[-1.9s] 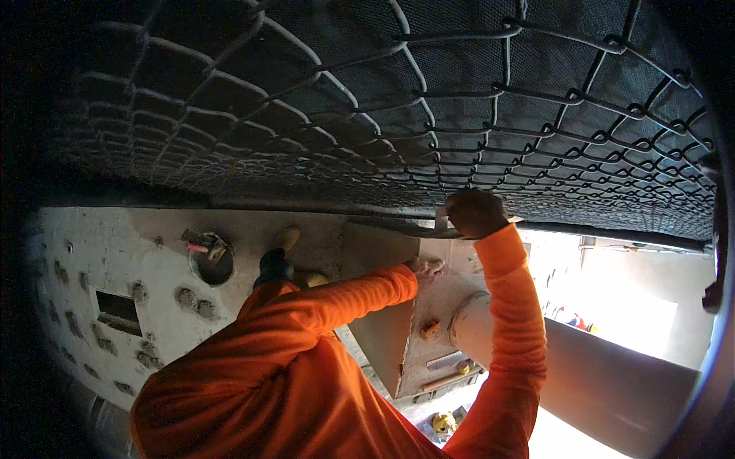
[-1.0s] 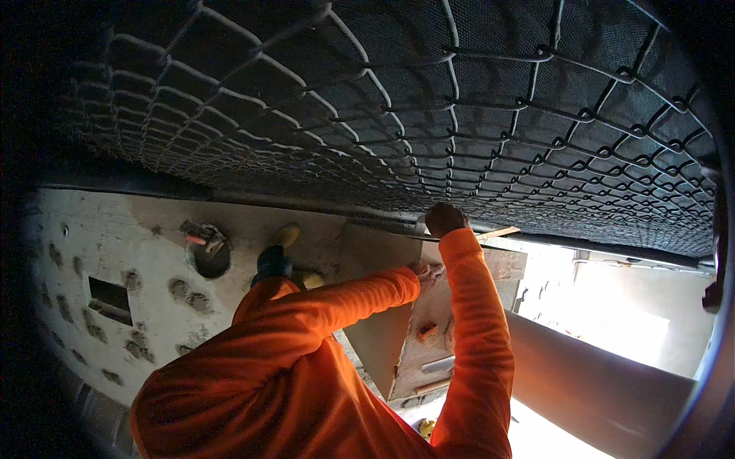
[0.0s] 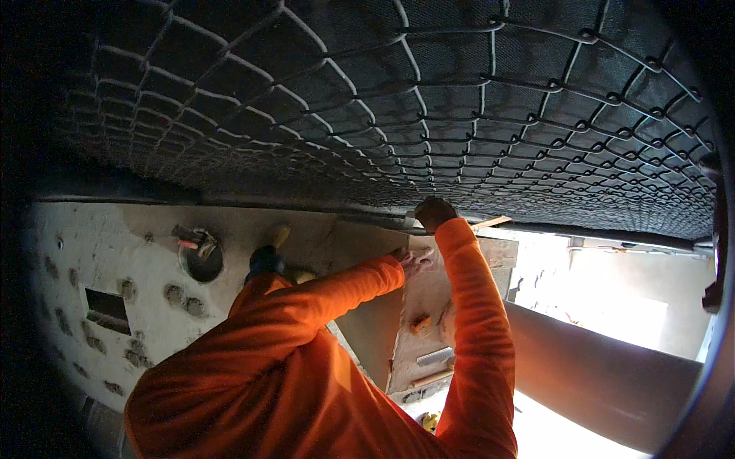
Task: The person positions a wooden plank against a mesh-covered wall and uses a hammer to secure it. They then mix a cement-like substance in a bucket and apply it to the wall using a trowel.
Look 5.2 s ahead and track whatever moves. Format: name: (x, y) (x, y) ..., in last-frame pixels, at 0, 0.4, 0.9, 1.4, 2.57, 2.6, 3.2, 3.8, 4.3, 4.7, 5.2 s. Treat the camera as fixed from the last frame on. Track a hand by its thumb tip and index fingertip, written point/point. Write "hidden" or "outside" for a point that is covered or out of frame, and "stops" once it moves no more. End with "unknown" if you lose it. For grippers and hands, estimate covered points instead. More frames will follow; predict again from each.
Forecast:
white rectangular plastering float: (411, 219) (428, 243) (431, 297) (437, 293) (435, 284) (435, 284) (440, 303) stops
wooden-handled hammer: (433, 378) (433, 378) (433, 378) (433, 378) (433, 378) (433, 378) (433, 378) (447, 366) (467, 390) (424, 359) (429, 296)
left hand: (409, 268)/(414, 262) (409, 267)/(413, 262) (408, 238)/(417, 242) (412, 232)/(425, 239) (411, 234)/(423, 241) (412, 237)/(423, 244) (426, 254)/(429, 251) (422, 249)/(424, 243) (424, 254)/(426, 250) stops
right hand: (417, 216)/(423, 215) (453, 247)/(453, 250) (438, 336)/(452, 327) (437, 317)/(447, 310) (444, 268)/(446, 270) (443, 267)/(445, 269) (448, 281)/(452, 279) (422, 369)/(430, 375) (442, 386)/(439, 386) (393, 370)/(398, 366) (411, 323)/(414, 325)

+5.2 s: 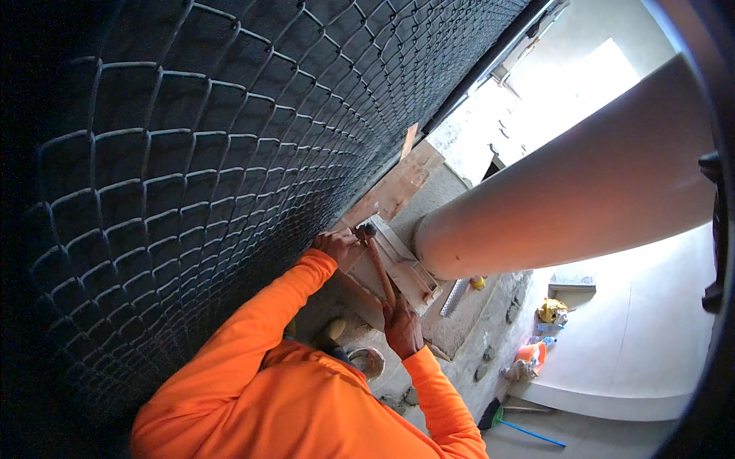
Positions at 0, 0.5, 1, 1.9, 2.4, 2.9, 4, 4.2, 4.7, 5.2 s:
wooden-handled hammer: (380, 271) (395, 266) (389, 264) (384, 271) (393, 260) (412, 274) (395, 310) (389, 330) (364, 425) (317, 455)
left hand: (354, 244)/(354, 240) (356, 244)/(355, 241) (357, 244)/(357, 239) (355, 245)/(353, 242) (359, 244)/(354, 243) (340, 232)/(338, 222) (320, 246)/(323, 244) (316, 254)/(321, 249) (365, 297)/(367, 291) (404, 325)/(414, 319)
right hand: (387, 305)/(395, 302) (393, 306)/(400, 305) (393, 305)/(403, 303) (394, 305)/(405, 301) (399, 299)/(409, 298) (406, 308)/(413, 309) (388, 342)/(390, 352) (381, 359)/(384, 370) (348, 438)/(347, 444) (303, 453)/outside

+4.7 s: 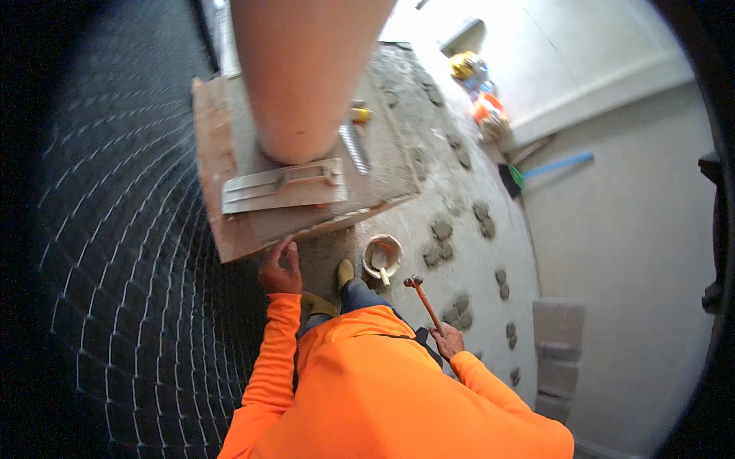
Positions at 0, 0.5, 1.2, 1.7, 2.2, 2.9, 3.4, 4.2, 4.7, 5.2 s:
white rectangular plastering float: (285, 187) (285, 187) (285, 187) (285, 187) (285, 187) (285, 187) (285, 187) (285, 187) (285, 187) (262, 201)
wooden-handled hammer: (428, 308) (436, 355) (474, 310) (494, 207) (448, 117) (379, 23) (306, 24) (239, 51) (287, 78) (302, 107)
left hand: (292, 244)/(289, 238) (344, 223)/(346, 209) (409, 168)/(410, 156) (396, 155)/(394, 142) (410, 131)/(406, 127) (362, 66)/(356, 76) (317, 28)/(313, 34) (252, 82)/(251, 92) (286, 67)/(288, 81) (313, 90)/(310, 103)
right hand: (431, 329)/(437, 333) (428, 365)/(434, 373) (468, 319)/(466, 329) (496, 221)/(500, 230) (501, 148)/(507, 154) (391, 27)/(395, 30) (328, 14)/(330, 14) (248, 32)/(244, 37) (310, 43)/(314, 53) (269, 180)/(266, 202)

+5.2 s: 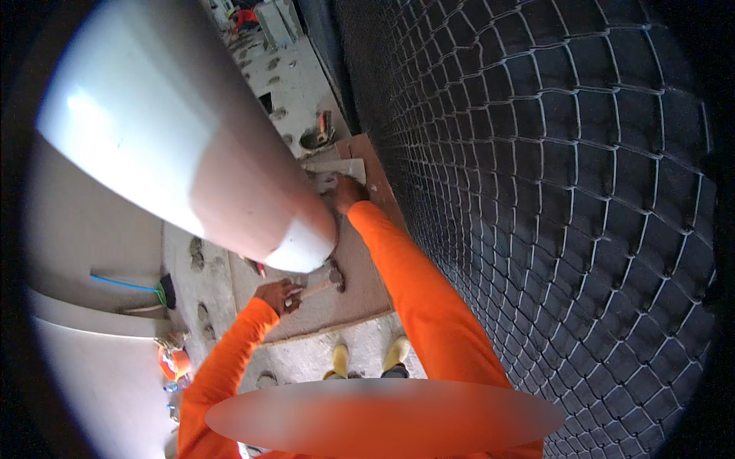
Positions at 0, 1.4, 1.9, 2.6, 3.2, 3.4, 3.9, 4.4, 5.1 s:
white rectangular plastering float: (334, 174) (465, 336) (463, 344) (451, 316) (433, 290) (433, 289) (429, 288) (432, 288) (364, 213)
wooden-handled hammer: (312, 288) (295, 297) stops
left hand: (300, 304)/(303, 290) (387, 297)/(390, 277) (388, 298)/(394, 283) (390, 294)/(392, 287) (391, 297)/(394, 284) (394, 299)/(395, 286) (390, 294)/(390, 288) (391, 299)/(395, 282) (398, 296)/(400, 281)
right hand: (330, 192)/(333, 177) (474, 321)/(452, 318) (464, 361)/(464, 354) (448, 327)/(452, 309) (430, 293)/(428, 276) (428, 295)/(429, 274) (428, 288)/(426, 275) (427, 291)/(426, 275) (373, 210)/(368, 189)

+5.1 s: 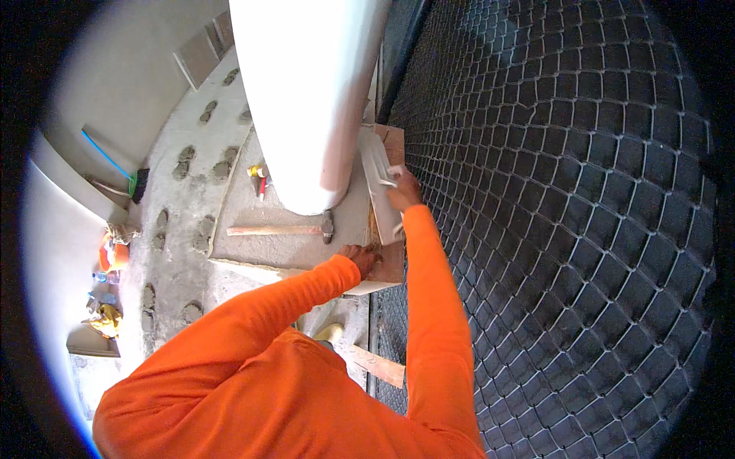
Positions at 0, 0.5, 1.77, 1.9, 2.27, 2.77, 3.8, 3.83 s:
white rectangular plastering float: (381, 186) (369, 180) (371, 173) stops
wooden-handled hammer: (281, 231) (281, 231) (385, 283) (413, 304) (397, 308) (395, 301) (394, 295) (393, 294)
left hand: (368, 273)/(375, 261) (374, 274)/(377, 246) (375, 275)/(379, 254) (379, 277)/(381, 249) (372, 276)/(375, 246) (362, 257)/(370, 234) (380, 241)/(382, 238) (379, 242)/(381, 240)
right hand: (385, 189)/(390, 170) (374, 167)/(379, 158) (389, 283)/(381, 262) (448, 311)/(411, 280) (389, 301)/(400, 288) (388, 297)/(398, 279) stops

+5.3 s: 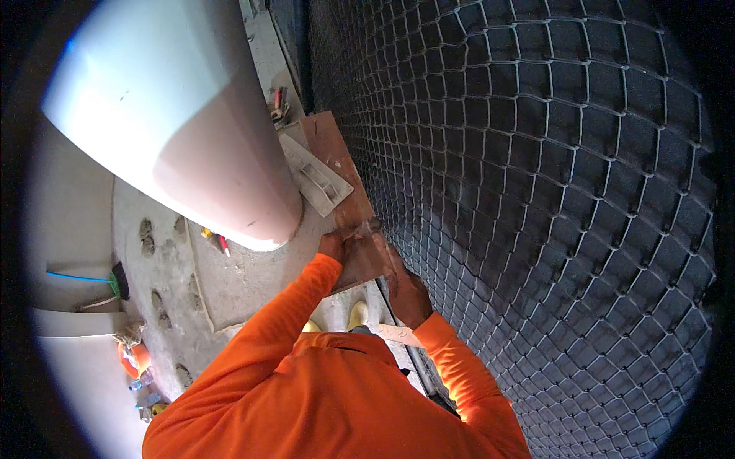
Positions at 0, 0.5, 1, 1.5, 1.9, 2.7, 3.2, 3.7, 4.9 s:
wooden-handled hammer: (390, 264) (396, 255) (386, 261) (391, 254) (386, 257) (423, 289) (385, 258) (388, 246) (434, 307)
left hand: (353, 237)/(358, 233) (356, 240)/(360, 231) (353, 243)/(359, 236) (355, 244)/(361, 236) (352, 244)/(358, 235) (354, 251)/(352, 232) (351, 242)/(349, 235) (353, 242)/(354, 234) (359, 267)/(351, 230)
right hand: (388, 272)/(392, 242) (388, 266)/(393, 237) (384, 271)/(385, 245) (388, 268)/(389, 238) (386, 269)/(382, 243) (420, 292)/(425, 270) (386, 265)/(383, 243) (391, 262)/(385, 231) (432, 310)/(437, 291)

